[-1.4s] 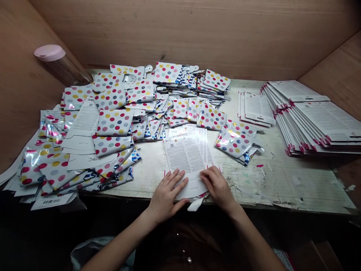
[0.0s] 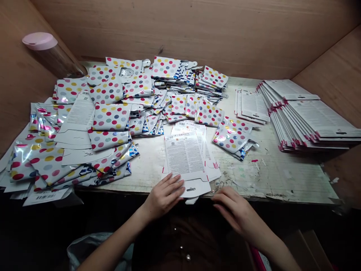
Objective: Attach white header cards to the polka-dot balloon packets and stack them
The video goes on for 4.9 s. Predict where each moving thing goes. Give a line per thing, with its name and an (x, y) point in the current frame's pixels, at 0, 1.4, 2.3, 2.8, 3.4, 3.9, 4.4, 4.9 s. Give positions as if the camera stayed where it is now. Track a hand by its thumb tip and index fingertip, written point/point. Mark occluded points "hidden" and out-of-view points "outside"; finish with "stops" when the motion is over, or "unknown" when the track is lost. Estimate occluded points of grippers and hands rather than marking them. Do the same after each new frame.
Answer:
white printed header card sleeve: (186, 163) (255, 105) stops
white printed header card sleeve: hidden (174, 149) (180, 177) (183, 170) (162, 157) (168, 157) (189, 179) (186, 152)
polka-dot balloon packet: (231, 138) (231, 138) (231, 138) (231, 138) (229, 138) (204, 172) hidden hidden
left hand: (181, 197)/(187, 189) (168, 162)/(158, 159) unknown
right hand: (217, 206)/(210, 203) (235, 130)/(232, 127) (210, 191)/(190, 171) (182, 188)/(179, 182) (234, 148)/(227, 135) (207, 190)/(193, 171) (183, 201)/(176, 178) (198, 166)/(195, 165)

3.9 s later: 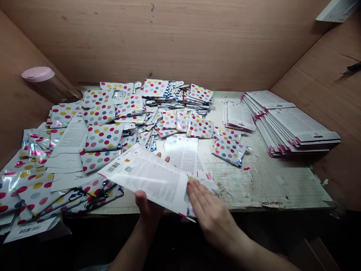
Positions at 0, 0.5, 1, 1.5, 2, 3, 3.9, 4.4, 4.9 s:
white printed header card sleeve: (151, 179) (174, 199) (176, 169) (176, 170) (175, 165) (239, 112) (241, 116) stops
white printed header card sleeve: (182, 156) (182, 156) hidden hidden hidden (171, 161) (178, 164) (192, 181) (150, 173)
left hand: (132, 188)/(160, 160) (155, 191)/(179, 177) (178, 199)/(182, 184) (177, 205)/(178, 184) (168, 189)/(169, 186) (166, 169)/(158, 168) (175, 197)/(168, 190) (189, 228)/(189, 192) (132, 189)/(163, 160)
right hand: (198, 206)/(182, 187) (176, 219)/(167, 196) (191, 180)/(187, 179) (187, 183)/(187, 187) (189, 184)/(188, 184) (227, 132)/(229, 122) (199, 197)/(191, 189) (204, 187)/(193, 182) (223, 166)/(224, 149)

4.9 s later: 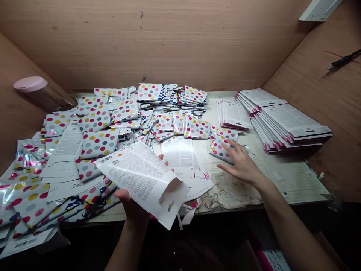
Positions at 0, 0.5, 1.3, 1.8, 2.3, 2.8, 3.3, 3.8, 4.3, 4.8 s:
white printed header card sleeve: (144, 179) (149, 171) (142, 176) (169, 177) (168, 175) (170, 177) (168, 177) (170, 179) (159, 186) (157, 180)
polka-dot balloon packet: (223, 149) (203, 192) (177, 208) hidden hidden hidden hidden hidden hidden hidden
left hand: (128, 196)/(160, 164) (129, 175)/(153, 153) (122, 184)/(156, 157) (165, 178)/(165, 166) (171, 178)/(146, 165) (172, 178)/(148, 165) (171, 179)/(148, 165) (183, 217)/(183, 197) (161, 223)/(167, 218) (155, 204)/(148, 213)
right hand: (220, 167)/(221, 149) (218, 190)/(204, 176) (190, 211)/(172, 193) (193, 186)/(189, 183) (189, 184)/(186, 187) (191, 188)/(188, 189) (186, 183)/(186, 187) (207, 209)/(203, 210) (180, 220)/(175, 216) (171, 206)/(169, 195)

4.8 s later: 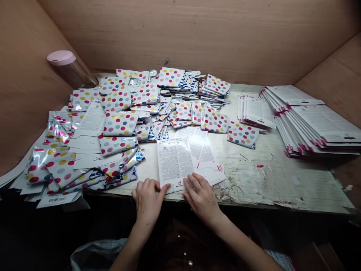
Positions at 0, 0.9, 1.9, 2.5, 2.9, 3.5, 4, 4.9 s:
white printed header card sleeve: (175, 163) (258, 112) stops
white printed header card sleeve: (197, 145) (191, 157) (189, 132) (196, 133) (188, 144) (188, 150) (190, 148) (187, 144)
polka-dot balloon packet: (243, 134) (240, 132) (213, 182) (205, 178) (202, 174) (203, 179) (202, 184) hidden
left hand: (168, 186)/(160, 193) (183, 162)/(175, 154) (180, 158)/(175, 150) (183, 160)/(180, 160) (188, 174)/(184, 163) (197, 190)/(195, 173) (198, 194)/(190, 166) (196, 186)/(193, 172)
right hand: (183, 190)/(182, 180) (241, 143)/(234, 129) (223, 199)/(215, 181) (208, 183)/(201, 165) (210, 179)/(202, 167) (209, 181)/(206, 170) (210, 183)/(205, 171) (209, 181)/(202, 172)

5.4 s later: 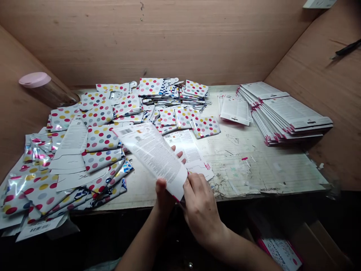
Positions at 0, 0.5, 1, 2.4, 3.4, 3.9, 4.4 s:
white printed header card sleeve: (154, 156) (185, 181) (176, 166) (175, 168) (175, 167) (172, 161) (231, 106)
white printed header card sleeve: (186, 148) (186, 148) (186, 148) (186, 148) (186, 148) (186, 148) (182, 155)
left hand: (160, 177)/(173, 149) (177, 193)/(195, 172) (174, 177)/(169, 160) (185, 199)/(182, 175) (178, 198)/(182, 193) (170, 180)/(162, 181) (186, 165)/(167, 154)
right hand: (189, 191)/(180, 182) (176, 195)/(174, 184) (201, 177)/(193, 171) (192, 173)/(192, 176) (218, 209)/(214, 207) (187, 182)/(184, 178) (241, 126)/(236, 117)

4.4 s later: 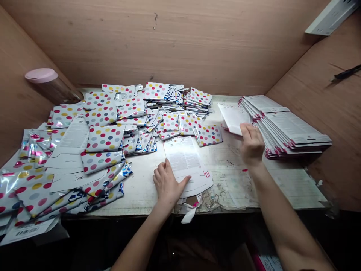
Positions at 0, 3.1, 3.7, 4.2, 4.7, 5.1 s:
white printed header card sleeve: (184, 163) (142, 181) (141, 171) (150, 169) (167, 182) (172, 177)
polka-dot balloon packet: (209, 135) (209, 135) (216, 168) hidden hidden hidden
left hand: (186, 173)/(168, 160) (109, 186)/(144, 158) (109, 172)/(140, 149) (124, 172)/(147, 148) (154, 172)/(173, 162) (175, 197)/(176, 182)

